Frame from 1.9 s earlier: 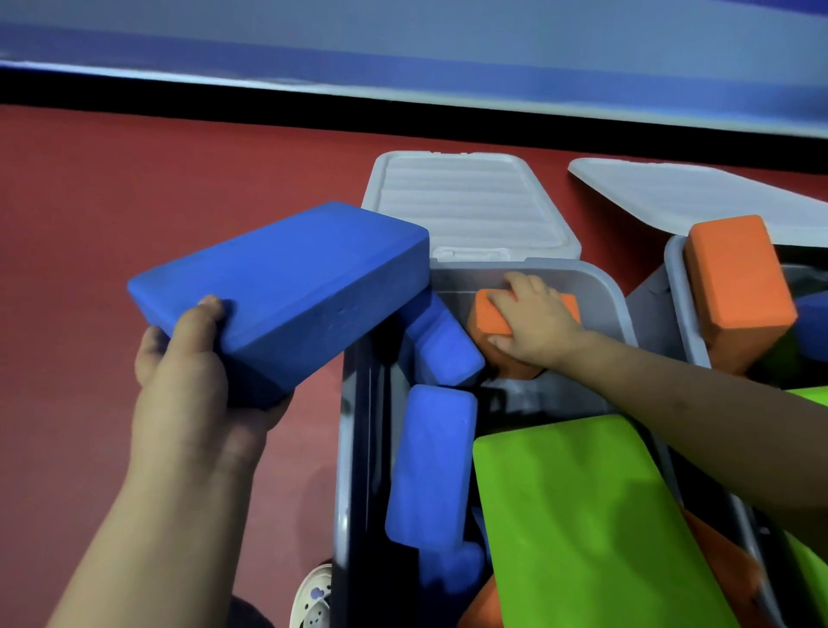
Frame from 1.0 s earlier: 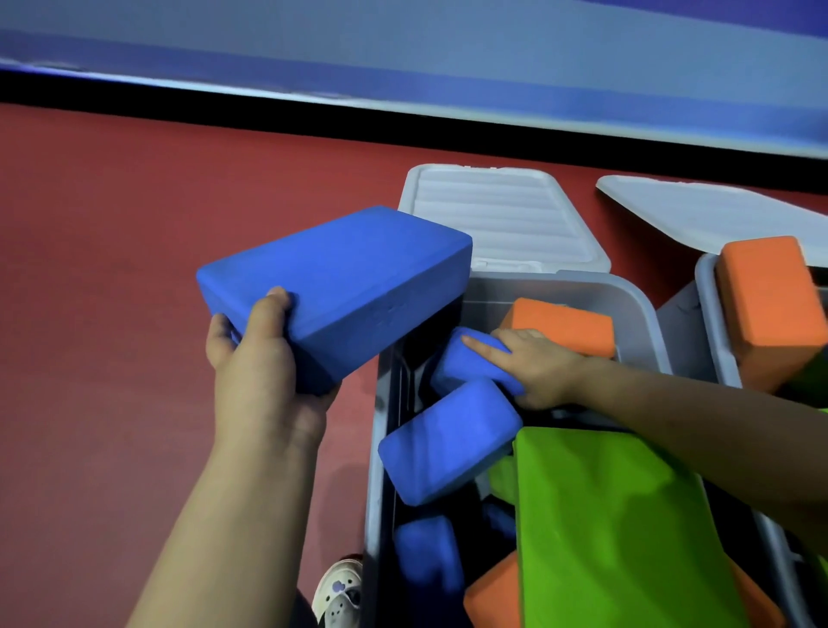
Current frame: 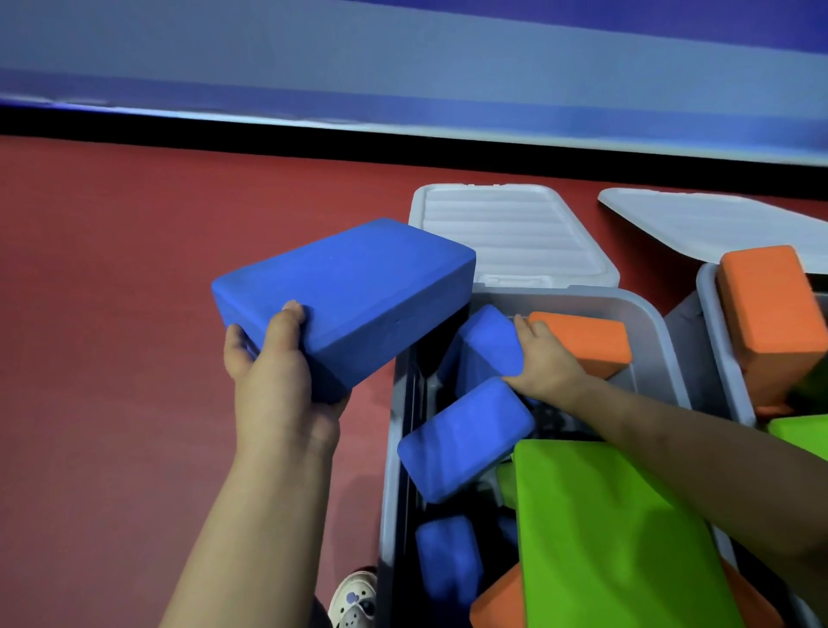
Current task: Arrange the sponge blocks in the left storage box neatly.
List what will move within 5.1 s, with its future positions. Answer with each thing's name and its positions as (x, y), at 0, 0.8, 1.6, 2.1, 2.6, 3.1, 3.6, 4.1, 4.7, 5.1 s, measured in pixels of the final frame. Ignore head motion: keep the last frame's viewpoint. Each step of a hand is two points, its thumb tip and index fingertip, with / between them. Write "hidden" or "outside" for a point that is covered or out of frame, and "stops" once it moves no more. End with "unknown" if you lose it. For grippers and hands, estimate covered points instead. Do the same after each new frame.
blue sponge block: (349, 300) (373, 312) (312, 324) (306, 466) (433, 607) (406, 352) (434, 323) (467, 333) (729, 374) (611, 339)
blue sponge block: (485, 347) (486, 364) (524, 450) outside outside (519, 416) (519, 402) (571, 401) (593, 394) (589, 397)
blue sponge block: (464, 439) (464, 439) (476, 424) (769, 423) outside (683, 594) stops
left hand: (301, 306)/(255, 307) (316, 307)/(269, 306) (268, 298)/(227, 305) (249, 333)/(221, 315) (310, 361)/(295, 348) (307, 321)/(292, 317) (330, 318)/(329, 322) (396, 312)/(328, 270) (481, 398)/(471, 299) (453, 338)/(481, 277)
right hand: (490, 378)/(515, 316) (513, 384)/(498, 339) (490, 431)/(451, 341) outside/(807, 319) (800, 538)/(770, 461) (520, 394)/(507, 382) (539, 424)/(502, 366) (594, 425)/(548, 371) (594, 415)/(556, 365) (590, 418)/(553, 368)

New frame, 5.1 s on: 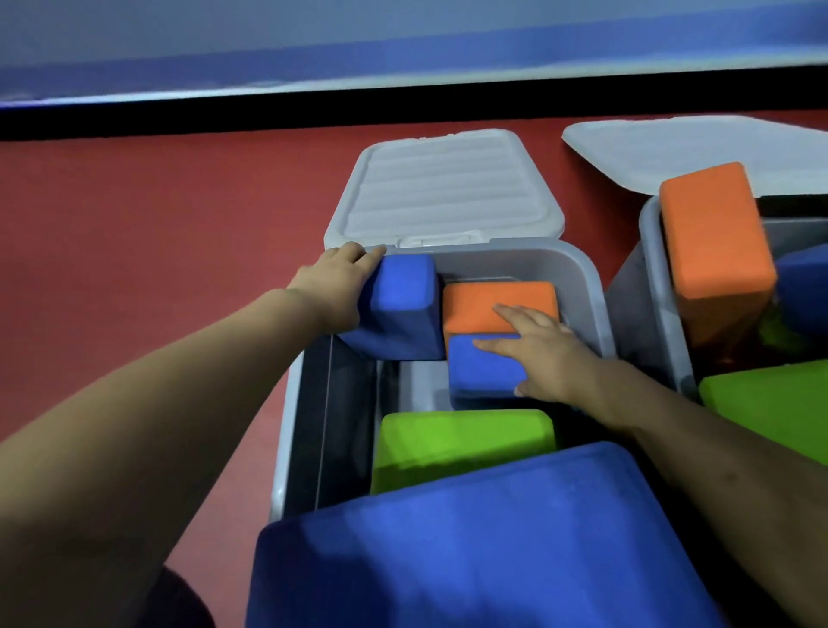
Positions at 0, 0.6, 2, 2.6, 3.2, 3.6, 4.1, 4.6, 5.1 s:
blue sponge block: (395, 303) (395, 314) (385, 349) stops
blue sponge block: (492, 366) (483, 366) hidden (476, 391) stops
blue sponge block: (472, 550) (472, 550) (581, 557) (685, 331) (618, 387) (649, 378) (644, 357) (616, 362) (638, 361)
green sponge block: (459, 445) (459, 445) outside outside (161, 543) (291, 486) (387, 446) (386, 420) (395, 482)
green sponge block: hidden hidden hidden (480, 444) (480, 444) (480, 444) (480, 444) (480, 444) (511, 444)
left hand: (350, 312)/(381, 240) (394, 338)/(381, 261) (400, 523)/(408, 473) (220, 568)/(281, 437) (157, 446)/(202, 275) (271, 419)/(284, 289) (327, 405)/(366, 313) (413, 451)/(429, 375) (468, 481)/(462, 413)
right hand: (513, 387)/(472, 335) (503, 391)/(467, 340) (793, 606)/(735, 462) (805, 372)/outside (664, 444)/(816, 239) (681, 426)/outside (680, 408)/outside (645, 436)/(766, 246) (671, 436)/(811, 238)

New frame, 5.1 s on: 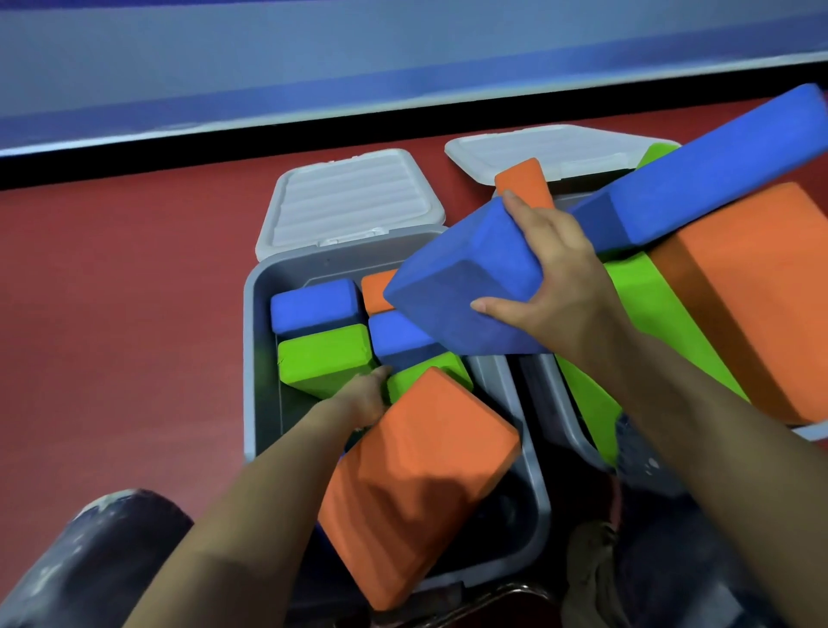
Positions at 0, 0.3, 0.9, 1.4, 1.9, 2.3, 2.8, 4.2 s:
blue sponge block: (472, 282) (472, 280) (462, 294) (472, 292) (475, 310) (449, 337) (462, 329) (468, 326)
orange sponge block: (417, 483) (417, 483) (417, 483) (406, 470) (312, 419) (275, 401) (294, 427) (292, 405)
green sponge block: (424, 373) (418, 368) (400, 371) (420, 383) stops
left hand: (398, 407)/(389, 363) (400, 403)/(394, 355) (388, 355)/(379, 353) (437, 395)/(421, 358) (271, 429)/(270, 311) (235, 445)/(205, 346) (248, 476)/(239, 380) (256, 454)/(229, 360)
right hand: (474, 306)/(506, 191) (482, 305)/(514, 191) (474, 322)/(492, 207) (480, 316)/(506, 201) (478, 333)/(493, 216) (456, 353)/(458, 240) (464, 346)/(469, 235) (471, 328)/(513, 240)

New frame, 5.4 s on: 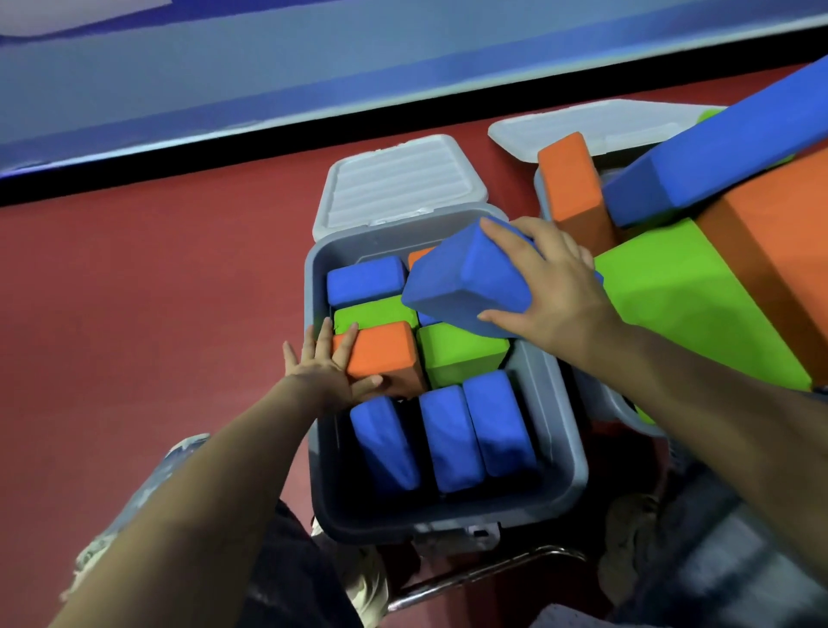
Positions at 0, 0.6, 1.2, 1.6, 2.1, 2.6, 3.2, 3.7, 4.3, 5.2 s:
blue sponge block: (476, 278) (484, 282) (486, 280) (478, 276) (481, 280) (494, 286) (518, 265) (498, 232) (473, 265) (478, 248)
orange sponge block: (382, 357) (360, 358) (362, 372) (365, 352) (377, 359) (390, 377) stops
blue sponge block: (384, 444) (384, 444) (384, 444) (384, 444) (384, 444) (384, 444) (384, 444) (384, 444) (382, 436) (391, 414)
blue sponge block: (450, 438) (450, 438) (450, 438) (450, 438) (450, 438) (449, 434) (419, 403) (396, 292) (394, 304) (394, 304)
left hand: (382, 379)/(353, 322) (411, 358)/(389, 323) (424, 360)/(385, 331) (420, 353)/(390, 325) (413, 341)/(389, 323) (492, 447)/(439, 393) (411, 384)/(377, 325) (351, 304)/(335, 285) (414, 437)/(346, 410) (426, 432)/(417, 392)
right hand: (482, 314)/(486, 219) (492, 321)/(490, 229) (493, 314)/(496, 224) (485, 320)/(483, 231) (484, 321)/(478, 232) (496, 317)/(493, 218) (518, 300)/(530, 195) (513, 279)/(551, 195) (487, 310)/(491, 239) (494, 295)/(512, 207)

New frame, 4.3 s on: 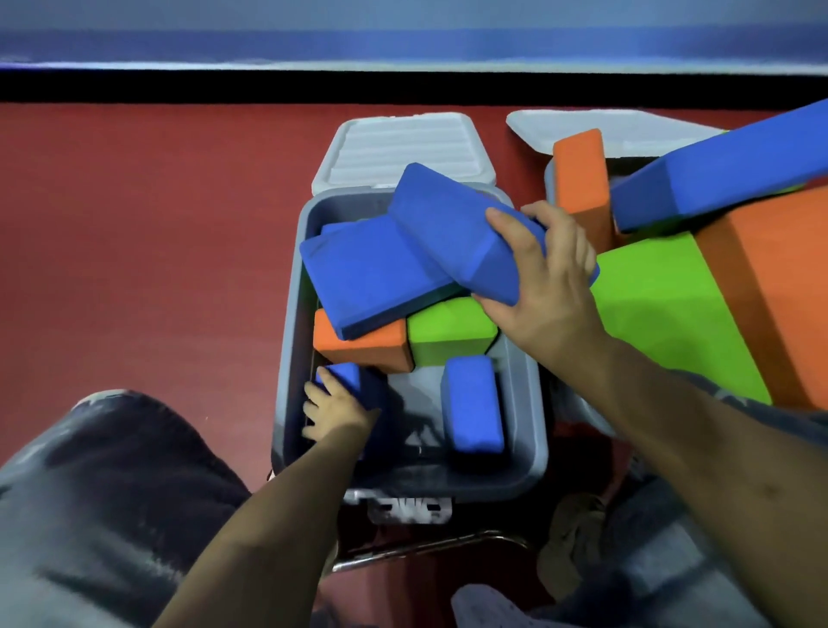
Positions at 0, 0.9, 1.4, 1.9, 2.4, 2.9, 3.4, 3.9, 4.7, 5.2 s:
blue sponge block: (474, 234) (482, 217) (510, 221) (539, 216) (542, 214) (544, 210) (520, 236) (517, 234) (535, 225) (537, 218)
blue sponge block: (352, 399) (364, 377) (366, 387) stops
blue sponge block: (472, 404) (472, 404) (467, 393) (477, 381) (477, 374) (477, 344) (462, 351) (460, 360) (464, 365) (454, 374)
left hand: (383, 406)/(319, 369) (396, 402)/(393, 362) (498, 416)/(442, 351) (473, 413)/(475, 333) (458, 402)/(486, 318) (434, 382)/(471, 275) (423, 393)/(453, 291) (436, 387)/(467, 294) (464, 420)/(476, 343) (439, 289)/(435, 264)
right hand: (479, 284)/(497, 209) (489, 269)/(524, 179) (508, 268)/(544, 171) (522, 247)/(566, 143) (526, 246)/(571, 141) (529, 243)/(577, 133) (509, 275)/(541, 170) (512, 275)/(541, 172) (522, 269)/(558, 173) (529, 256)/(565, 159)

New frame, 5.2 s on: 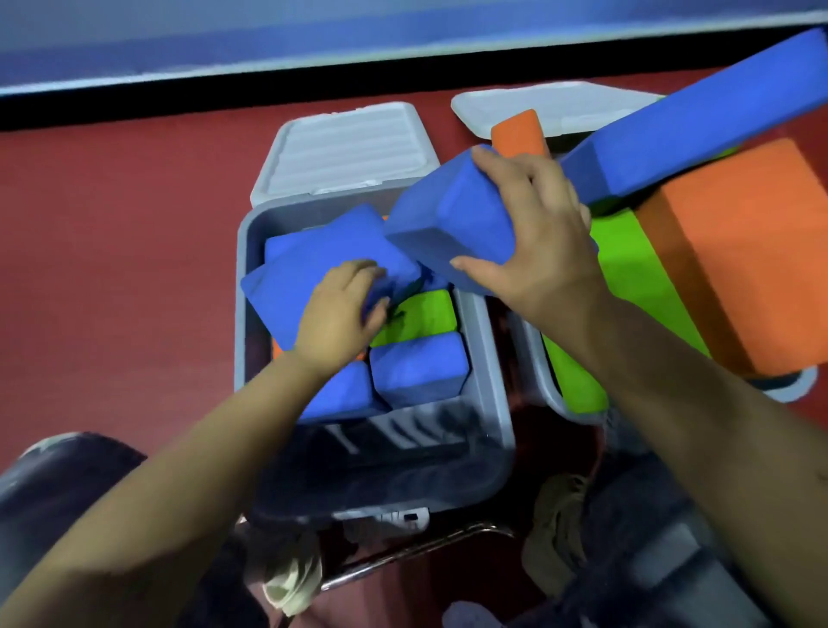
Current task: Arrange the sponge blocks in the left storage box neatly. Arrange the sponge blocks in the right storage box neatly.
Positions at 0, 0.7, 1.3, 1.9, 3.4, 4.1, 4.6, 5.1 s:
blue sponge block: (459, 220) (467, 241) (468, 335) (440, 423) (425, 458) (422, 432) (430, 432) (430, 432)
blue sponge block: (326, 276) (351, 321) (286, 321) (296, 418) (327, 470) (336, 444) (346, 444) (346, 444)
left hand: (383, 298)/(377, 272) (343, 288)/(328, 289) (282, 387)/(239, 342) (311, 407)/(250, 323) (306, 519)/(321, 458) (339, 461)/(336, 441) (353, 437)/(345, 415) (596, 529)/(551, 459)
right hand: (456, 261)/(480, 155) (460, 273)/(483, 167) (461, 339)/(519, 235) (408, 421)/(425, 321) (422, 487)/(380, 411) (407, 472)/(400, 409) (418, 467)/(419, 402) (666, 472)/(693, 392)

